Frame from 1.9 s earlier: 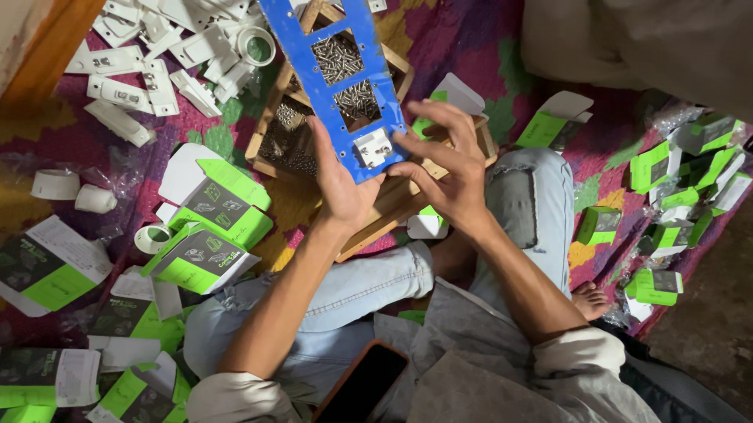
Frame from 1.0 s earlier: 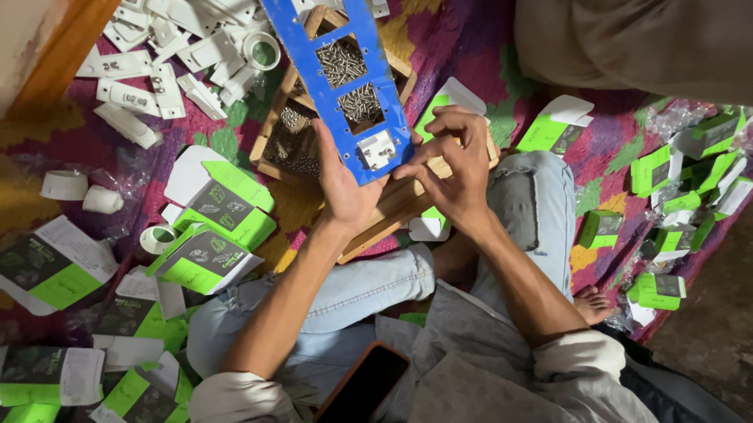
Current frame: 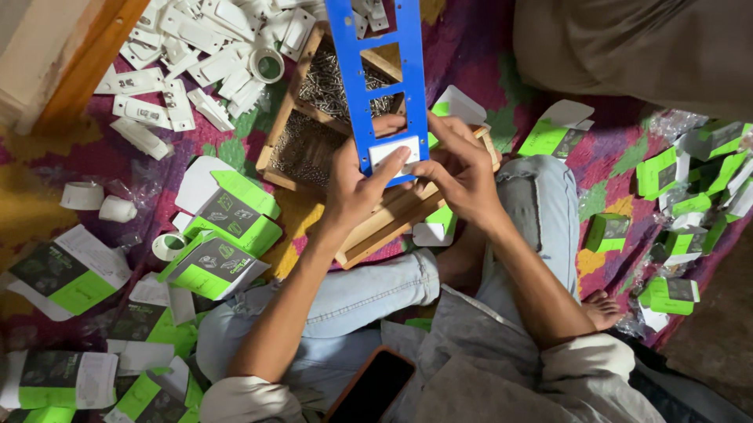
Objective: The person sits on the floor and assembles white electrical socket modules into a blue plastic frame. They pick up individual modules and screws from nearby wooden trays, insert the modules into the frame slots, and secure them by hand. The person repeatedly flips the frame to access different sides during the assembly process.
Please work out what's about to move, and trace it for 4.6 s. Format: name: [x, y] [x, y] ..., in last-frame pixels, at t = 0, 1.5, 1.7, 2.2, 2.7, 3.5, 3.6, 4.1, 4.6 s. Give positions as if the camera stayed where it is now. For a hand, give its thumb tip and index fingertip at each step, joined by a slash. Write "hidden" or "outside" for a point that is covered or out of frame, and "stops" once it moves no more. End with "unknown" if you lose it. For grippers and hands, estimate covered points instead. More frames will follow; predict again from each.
blue plastic frame with white socket: [379, 73] [295, 43] [312, 47] [367, 64] [385, 66] [401, 61] [398, 61] [376, 66] [356, 171]
left hand: [404, 151]/[397, 117] [341, 113]/[327, 79] [352, 118]/[339, 84] [392, 138]/[384, 108] [402, 145]/[396, 115] [403, 151]/[403, 125] [402, 150]/[400, 124] [429, 196]/[376, 119] [423, 226]/[458, 189]
right hand: [417, 165]/[421, 117] [387, 137]/[389, 122] [419, 154]/[427, 148] [416, 156]/[433, 147] [409, 152]/[426, 148] [406, 152]/[419, 119] [405, 152]/[418, 119] [441, 138]/[432, 113] [453, 174]/[430, 158]

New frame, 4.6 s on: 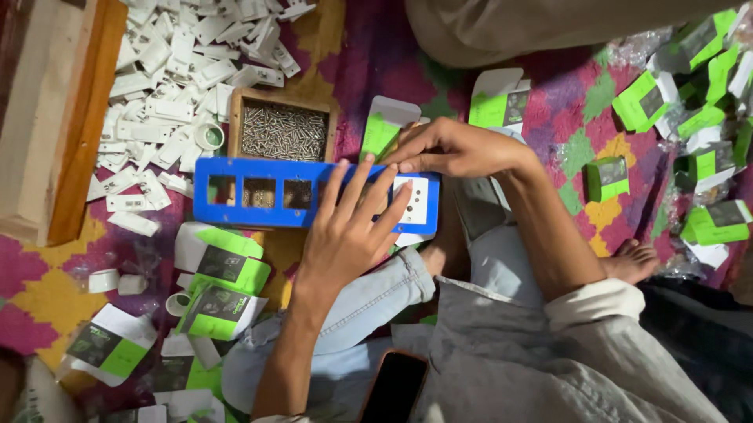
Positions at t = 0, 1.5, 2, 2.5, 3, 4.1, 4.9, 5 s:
blue plastic frame with white socket: [315, 196] [317, 194] [335, 201] [348, 206] [255, 195] [278, 201] [369, 231] [368, 230]
left hand: [397, 227]/[409, 184] [244, 170]/[300, 127] [280, 168]/[333, 140] [301, 169]/[347, 148] [167, 175]/[226, 117] [203, 156]/[263, 115] [328, 172]/[381, 165] [325, 169]/[378, 163]
right hand: [402, 173]/[379, 165] [347, 197]/[336, 161] [344, 176]/[327, 133] [360, 147]/[358, 135] [359, 157]/[351, 147] [315, 193]/[309, 182] [403, 159]/[400, 148] [391, 156]/[386, 145]

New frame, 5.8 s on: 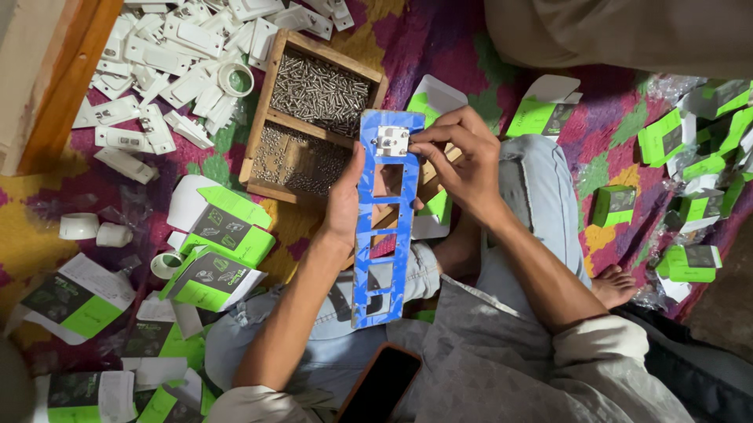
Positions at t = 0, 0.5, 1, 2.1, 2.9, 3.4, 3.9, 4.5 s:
right hand: [415, 147]/[419, 136] [411, 148]/[418, 136] [411, 147]/[414, 135] [410, 152]/[419, 138] [411, 144]/[417, 134] [410, 145]/[418, 136] [431, 145]/[440, 142] [419, 144]/[419, 130]

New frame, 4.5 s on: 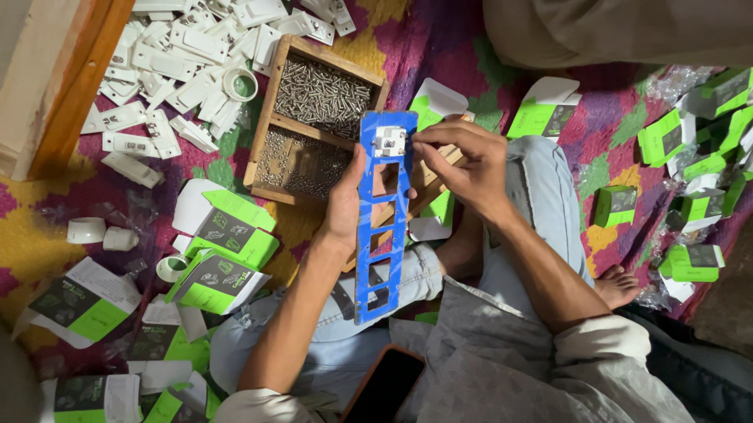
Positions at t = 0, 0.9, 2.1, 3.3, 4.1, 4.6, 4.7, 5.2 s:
left hand: [353, 148]/[401, 143] [353, 144]/[397, 139] [364, 147]/[405, 141] [335, 138]/[386, 128] stops
right hand: [420, 146]/[420, 133] [419, 147]/[415, 132] [419, 147]/[424, 139] [405, 173]/[410, 138] stops

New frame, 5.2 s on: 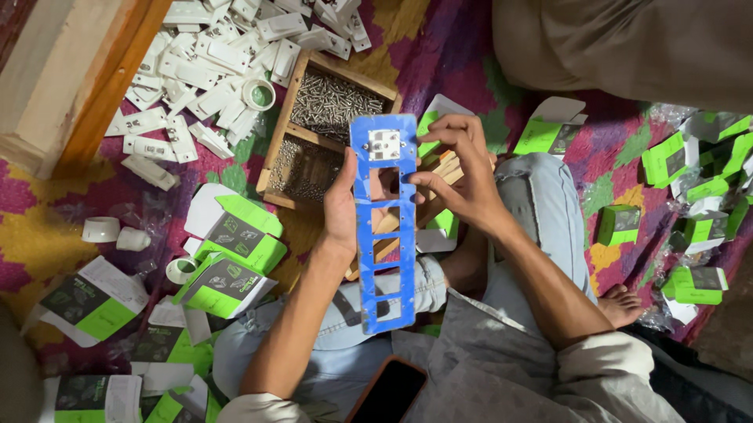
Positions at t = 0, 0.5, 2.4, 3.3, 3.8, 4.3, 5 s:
blue plastic frame with white socket: [385, 221] [425, 179] [436, 138] [419, 97] [421, 121] [441, 129] [442, 140]
narrow white switch module: hidden hidden [290, 31] [384, 116] [371, 140] [385, 136] [394, 144]
left hand: [344, 149]/[399, 141] [372, 160]/[374, 115] [377, 139]/[366, 124] [337, 120]/[327, 109] [358, 134]/[337, 115] [389, 143]/[366, 115] [392, 151]/[374, 127]
right hand: [411, 185]/[427, 141] [428, 179]/[427, 125] [241, 21]/outside [413, 111]/[407, 83] [377, 125]/[367, 103] [398, 159]/[390, 136] [399, 172]/[396, 138]

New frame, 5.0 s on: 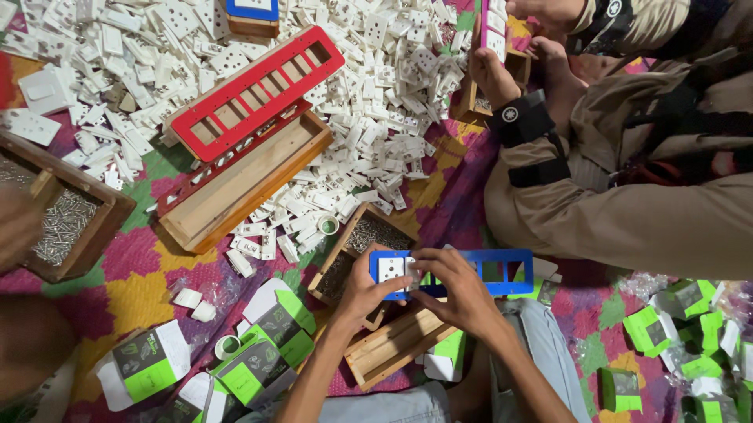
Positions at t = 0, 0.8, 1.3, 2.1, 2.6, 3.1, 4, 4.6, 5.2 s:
blue plastic frame with white socket: [451, 274] [451, 277] [468, 295] [484, 321] [470, 325] [470, 324] [463, 303] [461, 294] [466, 296]
narrow white switch module: [413, 273] [410, 274] [430, 287] [436, 305] [427, 311] [429, 309] [423, 295] [425, 291] [429, 297]
left hand: [411, 278]/[398, 260] [411, 282]/[399, 258] [433, 297]/[418, 262] [445, 314]/[436, 283] [432, 316]/[432, 286] [431, 317]/[426, 287] [426, 300]/[414, 276] [429, 298]/[413, 274] [430, 307]/[412, 281]
right hand: [415, 295]/[415, 266] [416, 296]/[409, 268] [365, 217]/[355, 205] [361, 241]/[345, 233] [350, 216]/[346, 223] [369, 219]/[375, 209] [438, 286]/[437, 283] [442, 283]/[445, 280] [436, 289]/[441, 281]

